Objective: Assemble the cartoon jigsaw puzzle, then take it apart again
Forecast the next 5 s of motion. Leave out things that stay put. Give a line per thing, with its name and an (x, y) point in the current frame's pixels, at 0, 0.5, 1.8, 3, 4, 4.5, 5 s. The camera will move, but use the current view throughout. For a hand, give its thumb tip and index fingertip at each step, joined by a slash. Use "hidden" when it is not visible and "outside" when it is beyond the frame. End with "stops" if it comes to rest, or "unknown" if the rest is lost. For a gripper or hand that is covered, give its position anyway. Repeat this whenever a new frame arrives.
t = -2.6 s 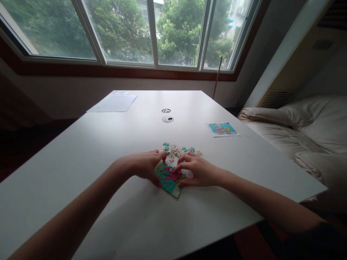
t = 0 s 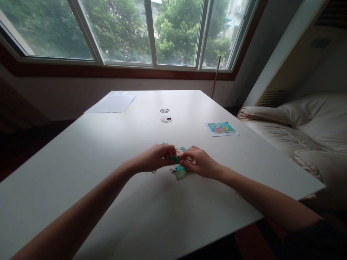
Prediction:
left hand: (176, 164)/(174, 161) (181, 153)/(181, 150) (184, 152)/(183, 151) (184, 155)/(180, 153) (184, 152)/(178, 153) (177, 159)/(177, 158) (179, 175)/(176, 168)
right hand: (181, 164)/(180, 163) (186, 149)/(187, 153) (181, 155)/(183, 156) (181, 155)/(181, 151) (183, 156)/(182, 155) (187, 155)/(185, 151) (189, 174)/(184, 163)

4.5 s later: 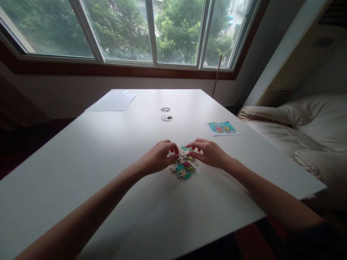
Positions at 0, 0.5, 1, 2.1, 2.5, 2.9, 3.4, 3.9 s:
left hand: (179, 158)/(178, 157) (180, 174)/(178, 167) (182, 173)/(179, 169) (186, 150)/(183, 149) (185, 149)/(181, 148) (183, 151)/(178, 147) (183, 151)/(183, 151) (186, 153)/(184, 151)
right hand: (189, 154)/(186, 150) (191, 173)/(186, 162) (189, 173)/(188, 163) (185, 153)/(184, 150) (187, 150)/(185, 150) (188, 147)/(186, 147) (185, 155)/(185, 153) (185, 155)/(184, 151)

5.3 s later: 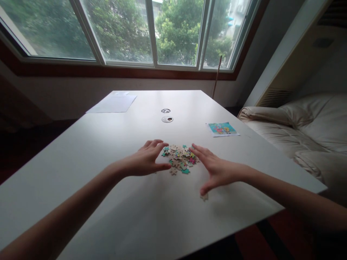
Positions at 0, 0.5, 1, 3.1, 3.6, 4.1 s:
cartoon jigsaw puzzle pieces: (181, 158) (184, 160) (173, 160) (92, 164) stops
cartoon reference picture sheet: (223, 129) (223, 129) (223, 129) (225, 128) (203, 126) (134, 136)
left hand: (171, 167)/(170, 147) (178, 159)/(176, 144) (152, 185)/(149, 155) (155, 178)/(167, 166) (99, 160)/(109, 150) (81, 126)/(93, 128)
right hand: (202, 197)/(190, 150) (188, 170)/(190, 141) (180, 181)/(175, 141) (220, 126)/(221, 118) (194, 126)/(201, 124) (102, 131)/(115, 127)

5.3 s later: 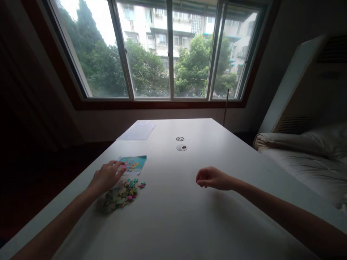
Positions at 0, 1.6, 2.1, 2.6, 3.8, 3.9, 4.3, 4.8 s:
right hand: (198, 184)/(198, 184) (253, 141)/(251, 147) (252, 158)/(250, 161) (216, 171)/(211, 165) (201, 193)/(200, 174) unknown

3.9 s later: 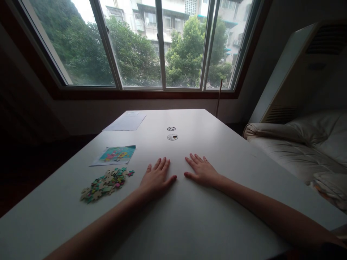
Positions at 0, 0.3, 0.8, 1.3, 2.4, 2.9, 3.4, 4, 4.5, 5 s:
cartoon jigsaw puzzle pieces: (106, 184) (106, 184) (106, 184) (106, 184) (106, 184) (106, 184) (106, 184) (118, 180) (137, 179) (172, 181)

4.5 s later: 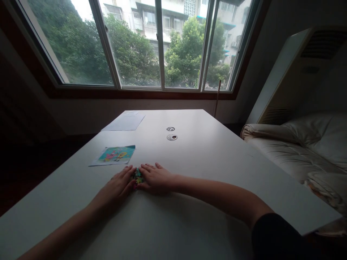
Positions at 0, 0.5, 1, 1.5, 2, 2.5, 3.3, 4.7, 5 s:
cartoon jigsaw puzzle pieces: (137, 178) (171, 180) (178, 185) (178, 188) (178, 188) (178, 188) (178, 188) (180, 192) (180, 190)
cartoon reference picture sheet: (114, 155) (114, 155) (114, 155) (116, 156) (147, 154) (152, 154) stops
left hand: (134, 181)/(136, 169) (168, 183)/(168, 171) (175, 175)/(177, 170) (133, 169)/(125, 163) (162, 170)/(158, 160) (165, 170)/(163, 160) (167, 173)/(169, 166) (176, 194)/(182, 179) (175, 185)/(182, 180)
right hand: (135, 187)/(138, 169) (169, 190)/(168, 171) (184, 189)/(180, 176) (190, 187)/(185, 177) (191, 187)/(186, 177) (190, 187)/(185, 178) (194, 177)/(187, 175) (184, 182)/(182, 179) (186, 171)/(187, 174)

